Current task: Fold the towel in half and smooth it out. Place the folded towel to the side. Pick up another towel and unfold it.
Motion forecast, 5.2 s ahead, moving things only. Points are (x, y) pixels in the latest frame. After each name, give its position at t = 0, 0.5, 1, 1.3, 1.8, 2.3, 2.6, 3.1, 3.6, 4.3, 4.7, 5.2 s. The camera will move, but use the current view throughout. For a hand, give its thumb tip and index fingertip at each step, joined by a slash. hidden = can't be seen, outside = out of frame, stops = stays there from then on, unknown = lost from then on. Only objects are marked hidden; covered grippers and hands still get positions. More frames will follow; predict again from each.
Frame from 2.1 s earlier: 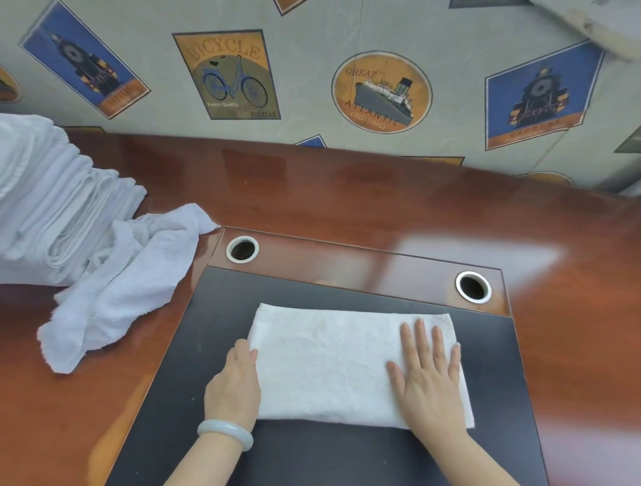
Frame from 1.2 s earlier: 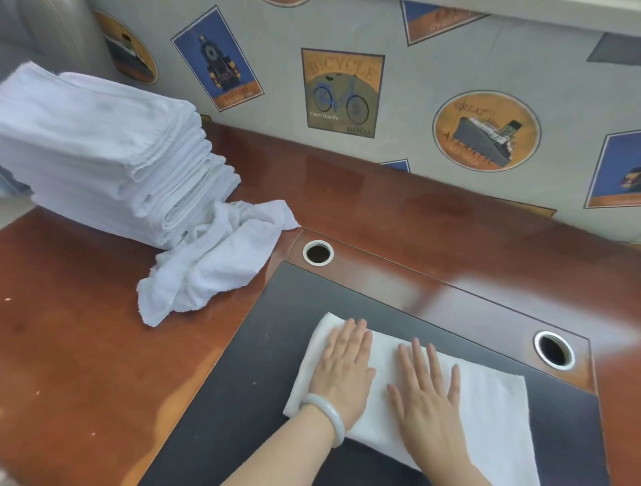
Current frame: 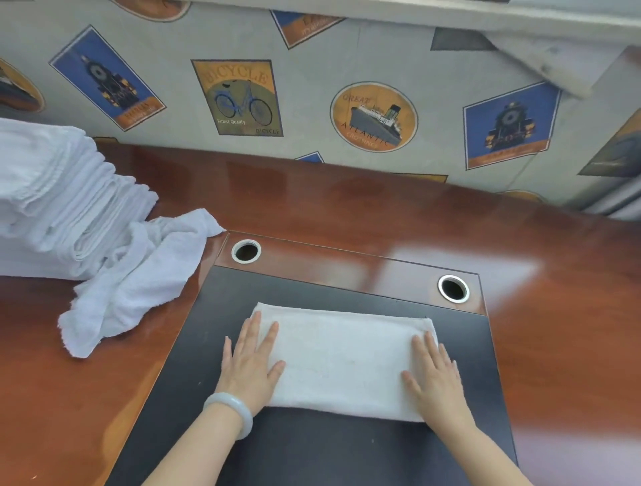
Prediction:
smooth white towel: (344, 362) (342, 363) (268, 313) (101, 216) outside outside outside outside outside outside stops
white terry towel with loose thread: (140, 276) (140, 276) (140, 276) (140, 276) (140, 276) (140, 276) (140, 276) (140, 276) (140, 276) (153, 272) (158, 268) (309, 264)
left hand: (279, 354)/(270, 316) (248, 367)/(247, 356) (172, 276)/(181, 262) outside outside outside outside outside outside (96, 302)/(101, 274) (78, 277)/(70, 281) (192, 226)/(204, 199)
right hand: (405, 369)/(420, 335) (423, 370)/(429, 375) (343, 268)/(335, 257) (166, 152)/(169, 143) outside (58, 160)/(69, 178) (36, 138)/(36, 133) outside (0, 173)/(26, 138) (131, 309)/(151, 309) (217, 261)/(211, 258) (424, 229)/(421, 226)

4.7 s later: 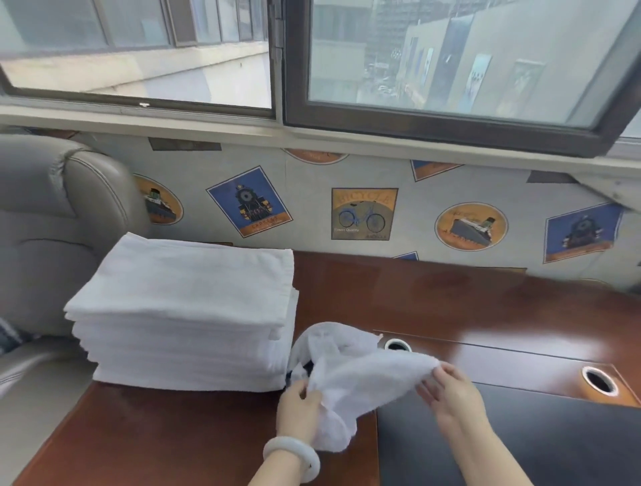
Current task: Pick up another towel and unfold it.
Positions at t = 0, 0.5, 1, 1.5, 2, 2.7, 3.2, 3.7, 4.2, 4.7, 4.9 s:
white terry towel with loose thread: (353, 376) (539, 373) (588, 437) (564, 362) (516, 453) (506, 442) (569, 447) (587, 457) (593, 459) (595, 378) (594, 351)
left hand: (314, 393)/(322, 399) (482, 346)/(490, 323) (592, 401)/(604, 391) (483, 326)/(496, 325) (466, 467)/(463, 438) (432, 454)/(412, 434) (579, 431)/(566, 368) (584, 399)/(597, 397) (603, 395)/(575, 389) (471, 364)/(473, 367) (503, 302)/(508, 296)
right hand: (431, 369)/(429, 367) outside (576, 364)/(571, 377) outside outside (597, 418)/(592, 404) (584, 398)/(590, 375) (588, 399)/(596, 404) (588, 390)/(585, 390) outside outside

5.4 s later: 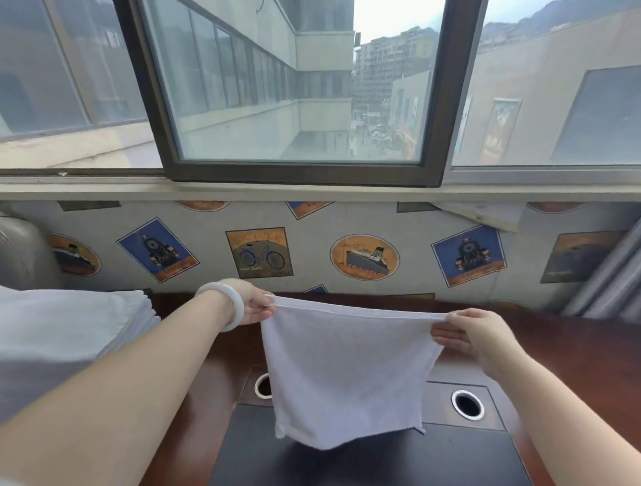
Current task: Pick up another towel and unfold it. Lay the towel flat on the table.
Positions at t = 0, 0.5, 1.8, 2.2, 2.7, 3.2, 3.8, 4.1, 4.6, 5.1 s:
white terry towel with loose thread: (349, 369) (363, 319) outside (365, 485) (357, 460) (347, 460) (338, 440) (348, 445) (352, 456) (352, 451)
left hand: (270, 305)/(275, 303) (268, 315)/(273, 310) outside (318, 476)/(312, 437) outside/(306, 455) outside/(308, 453) outside/(307, 457) (310, 475)/(307, 469) (282, 386)/(288, 381) (286, 385)/(287, 391)
right hand: (446, 315)/(443, 321) (466, 312)/(463, 314) outside outside/(352, 454) (290, 392)/(293, 388) (302, 402)/(298, 410) (311, 380)/(287, 357) (385, 408)/(379, 391) (416, 408)/(410, 403) (419, 402)/(415, 400)

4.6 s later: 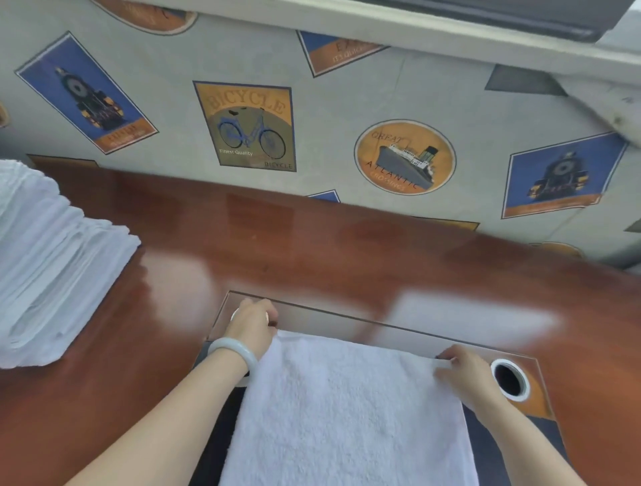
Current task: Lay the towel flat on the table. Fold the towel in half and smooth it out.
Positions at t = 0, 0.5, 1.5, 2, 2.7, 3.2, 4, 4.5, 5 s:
white terry towel with loose thread: (353, 426) (354, 421) (356, 425) (357, 420) (357, 445) (354, 473) outside outside outside
left hand: (269, 325)/(277, 319) (273, 326)/(275, 334) (286, 335)/(288, 336) (315, 362)/(322, 341) (302, 409)/(300, 370) outside/(269, 454) outside (254, 442)/(256, 432) (252, 408)/(262, 411)
right hand: (443, 375)/(436, 367) (447, 368)/(443, 365) (442, 365)/(442, 362) (399, 358)/(407, 335) (407, 418)/(419, 384) outside/(429, 480) outside outside (471, 458)/(466, 459)

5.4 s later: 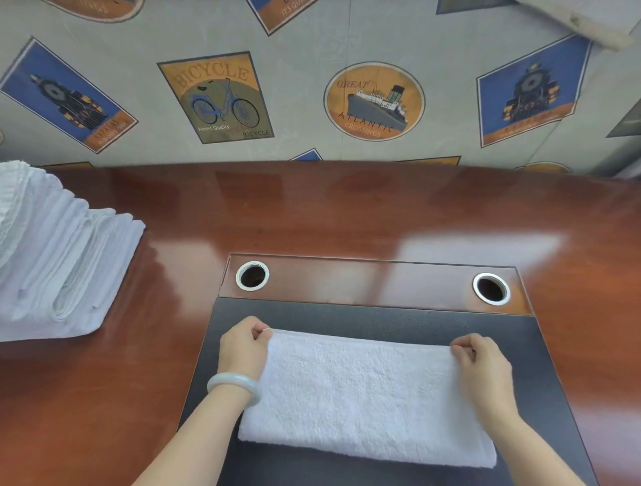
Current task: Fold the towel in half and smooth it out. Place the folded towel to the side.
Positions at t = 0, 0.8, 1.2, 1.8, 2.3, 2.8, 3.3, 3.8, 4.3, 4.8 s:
white terry towel with loose thread: (366, 396) (366, 397) (364, 397) (365, 398) (362, 399) (305, 382) outside outside outside outside
left hand: (261, 331)/(268, 336) (303, 367)/(289, 343) (338, 406)/(334, 366) (306, 383)/(300, 352) (259, 389)/(239, 377) (186, 364)/(200, 349) outside outside outside outside
right hand: (461, 348)/(451, 349) (427, 374)/(451, 355) (389, 401)/(399, 367) (425, 390)/(432, 357) (454, 416)/(472, 411) (406, 318)/(398, 318) (13, 172)/(26, 172) outside outside outside

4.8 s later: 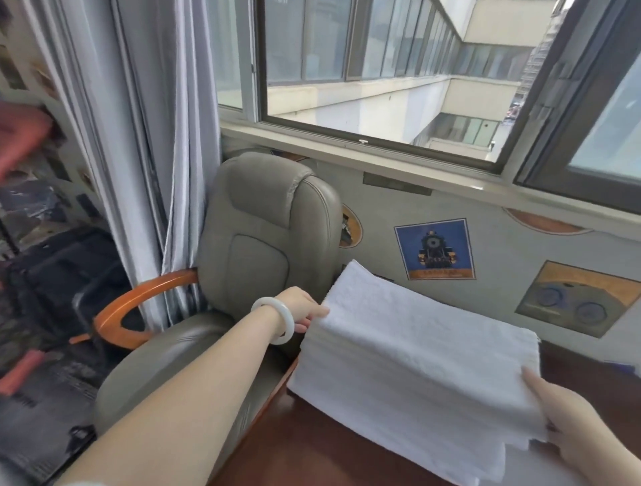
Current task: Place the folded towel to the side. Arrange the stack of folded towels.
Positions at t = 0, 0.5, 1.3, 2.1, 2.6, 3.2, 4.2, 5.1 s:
white terry towel with loose thread: (426, 336) (428, 347) (416, 342) (406, 328) (405, 326) (390, 322) (393, 331) (407, 335)
left hand: (327, 309)/(321, 313) (319, 325)/(318, 328) (326, 305)/(323, 307) (309, 348)/(310, 337) (306, 347)/(307, 340) (289, 380)/(293, 361) (301, 380)/(298, 368) (307, 306)/(314, 340)
right hand: (518, 372)/(515, 397) (518, 390)/(515, 416) (353, 347)/(358, 304) (338, 334)/(338, 312) (340, 334)/(341, 318) (335, 340)/(346, 298) (310, 383)/(327, 319) (456, 350)/(433, 362)

